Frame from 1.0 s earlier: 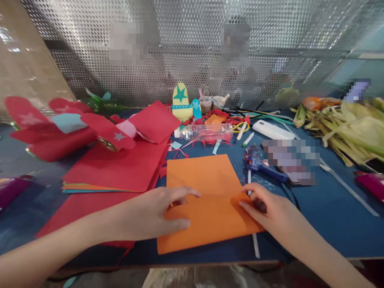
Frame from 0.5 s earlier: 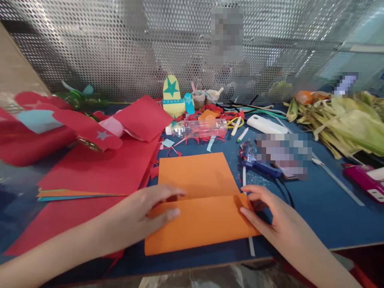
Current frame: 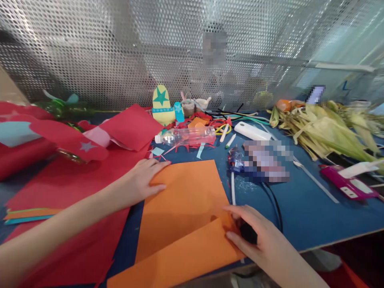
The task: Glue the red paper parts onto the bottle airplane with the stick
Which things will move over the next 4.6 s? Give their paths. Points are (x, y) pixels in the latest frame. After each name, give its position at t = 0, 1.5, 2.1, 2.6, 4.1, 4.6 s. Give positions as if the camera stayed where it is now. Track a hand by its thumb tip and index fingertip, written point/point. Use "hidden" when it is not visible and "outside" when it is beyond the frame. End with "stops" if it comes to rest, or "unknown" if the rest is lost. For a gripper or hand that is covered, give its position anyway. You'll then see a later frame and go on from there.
orange paper sheet: (182, 220) (179, 168) stops
left hand: (166, 183)/(169, 164) (157, 198)/(161, 183) (155, 202)/(166, 200) (155, 199)/(165, 198) (153, 211)/(174, 209) (155, 212)/(176, 209)
right hand: (230, 231)/(222, 213) (205, 185)/(211, 183) (208, 181)/(215, 182) (210, 180)/(217, 183) (211, 181)/(217, 189) (202, 205)/(193, 198)

